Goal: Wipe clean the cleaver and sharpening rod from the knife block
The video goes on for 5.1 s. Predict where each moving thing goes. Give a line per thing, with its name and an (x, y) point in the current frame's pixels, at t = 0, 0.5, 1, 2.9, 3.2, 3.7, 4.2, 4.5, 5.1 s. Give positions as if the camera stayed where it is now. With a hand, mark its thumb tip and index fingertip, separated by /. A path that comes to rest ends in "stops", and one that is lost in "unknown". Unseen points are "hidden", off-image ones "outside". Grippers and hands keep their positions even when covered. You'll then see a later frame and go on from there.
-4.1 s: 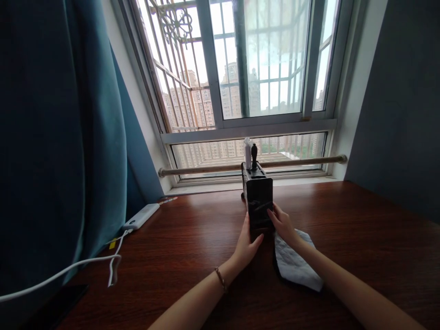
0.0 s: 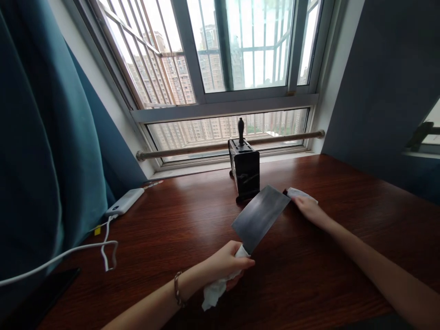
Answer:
white and black cleaning cloth: (301, 196) (252, 250) (261, 225) (251, 249) (256, 233) (256, 237) (256, 232) (270, 209) (266, 205)
cleaver with white-wrapped handle: (252, 233) (266, 218) (278, 204) (269, 212) (273, 207) (269, 204) (256, 219) (248, 229) (250, 228)
right hand: (293, 197)/(292, 203) (249, 277)/(238, 243) (247, 244)/(249, 215) (249, 255)/(237, 240) (252, 237)/(242, 227) (248, 240)/(244, 228) (249, 241)/(242, 230) (262, 214)/(256, 205) (264, 201)/(262, 194)

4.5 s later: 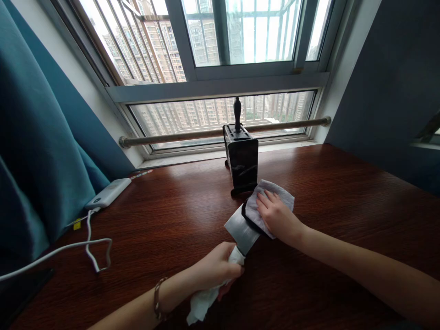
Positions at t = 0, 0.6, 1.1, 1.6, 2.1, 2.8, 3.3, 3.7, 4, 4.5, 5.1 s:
white and black cleaning cloth: (268, 206) (264, 201) (277, 195) (309, 160) (258, 232) (263, 246) (249, 228) (247, 225) (248, 222) (265, 192) (249, 212)
cleaver with white-wrapped handle: (243, 232) (245, 230) (249, 231) (246, 223) (237, 221) (240, 223) (259, 202) (260, 198) (264, 200) (246, 232) (229, 240)
left hand: (241, 275)/(244, 266) (240, 277)/(244, 267) (248, 277)/(248, 260) (226, 266)/(229, 258) (226, 251)/(225, 253) (225, 257)/(228, 250) stops
right hand: (259, 212)/(253, 201) (262, 197)/(259, 189) (274, 182)/(278, 190) (321, 145)/(319, 155) (256, 221)/(245, 214) (249, 223)/(248, 224) (241, 253)/(232, 232) (244, 250)/(230, 242) (252, 246)/(239, 249) (263, 195)/(256, 190) (250, 242)/(239, 238)

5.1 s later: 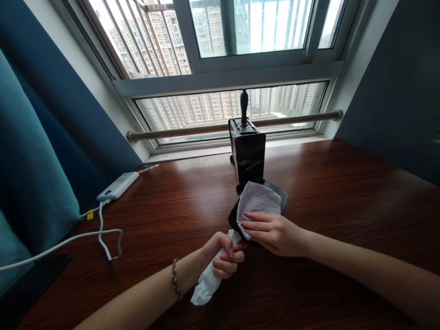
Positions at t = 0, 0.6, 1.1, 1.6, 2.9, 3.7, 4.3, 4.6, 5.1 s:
white and black cleaning cloth: (256, 208) (271, 188) (279, 192) (284, 190) (262, 229) (285, 193) (278, 194) (282, 193) (294, 184)
cleaver with white-wrapped handle: (235, 237) (255, 231) (257, 230) (257, 229) (247, 219) (254, 228) (258, 234) (261, 235) (258, 229)
left hand: (229, 254)/(235, 248) (230, 258)/(237, 250) (230, 261)/(238, 251) (231, 264)/(238, 253) (229, 259)/(232, 253) (229, 260)/(237, 250) (229, 266)/(237, 256) stops
right hand: (257, 239)/(245, 234) (270, 195)/(261, 185) (273, 188)/(279, 195) (283, 191)/(275, 189) (263, 248)/(255, 240) (284, 190)/(280, 190) (275, 192)/(270, 183) (277, 186)/(272, 186) (293, 173)/(289, 172)

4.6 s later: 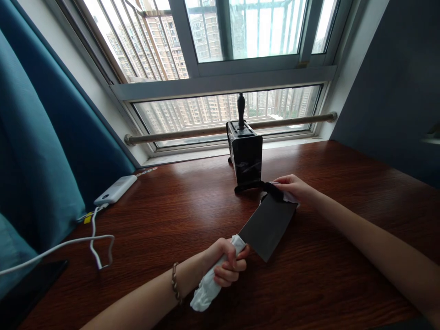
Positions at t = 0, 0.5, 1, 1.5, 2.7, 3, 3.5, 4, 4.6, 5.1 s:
white and black cleaning cloth: (279, 192) (291, 184) (286, 193) (284, 183) (300, 172) (305, 168) (254, 231) (252, 232) (256, 234) (302, 218)
cleaver with white-wrapped handle: (259, 234) (256, 227) (251, 224) (249, 222) (256, 213) (259, 226) (281, 217) (280, 219) (282, 218) (253, 228)
left hand: (230, 265)/(238, 255) (229, 265)/(236, 254) (229, 263)/(235, 252) (228, 259)/(233, 248) (225, 247)/(231, 239) (225, 247)/(231, 238) (240, 248)/(230, 240) (237, 248)/(229, 240) (239, 248)/(230, 241) (243, 247)/(230, 240)
right hand: (274, 186)/(270, 186) (289, 173)/(285, 172) (281, 189)/(275, 183) (280, 176)/(280, 172) unknown

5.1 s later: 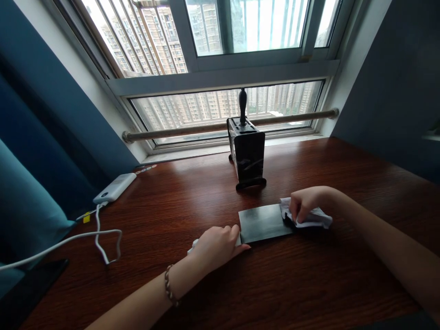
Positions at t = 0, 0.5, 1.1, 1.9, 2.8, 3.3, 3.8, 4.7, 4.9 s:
white and black cleaning cloth: (306, 215) (258, 218) (270, 202) (269, 196) (264, 218) (309, 211) (329, 180) (261, 223) (262, 222)
cleaver with white-wrapped handle: (256, 225) (245, 237) (256, 229) (256, 226) (245, 227) (256, 223) (249, 203) (281, 197) (282, 195)
left hand: (247, 245)/(233, 238) (246, 245)/(234, 237) (247, 245)/(233, 239) (247, 246)/(234, 238) (245, 243)/(235, 239) (249, 243)/(235, 239) (232, 211)/(231, 235) (239, 250)/(225, 251) (237, 249)/(224, 250)
right hand: (300, 223)/(296, 225) (253, 237)/(239, 227) (261, 213)/(251, 204) (269, 199)/(259, 195) (263, 241)/(261, 244) (295, 220)/(287, 228) (331, 164)/(332, 167) (261, 246)/(247, 235) (262, 240)/(246, 229)

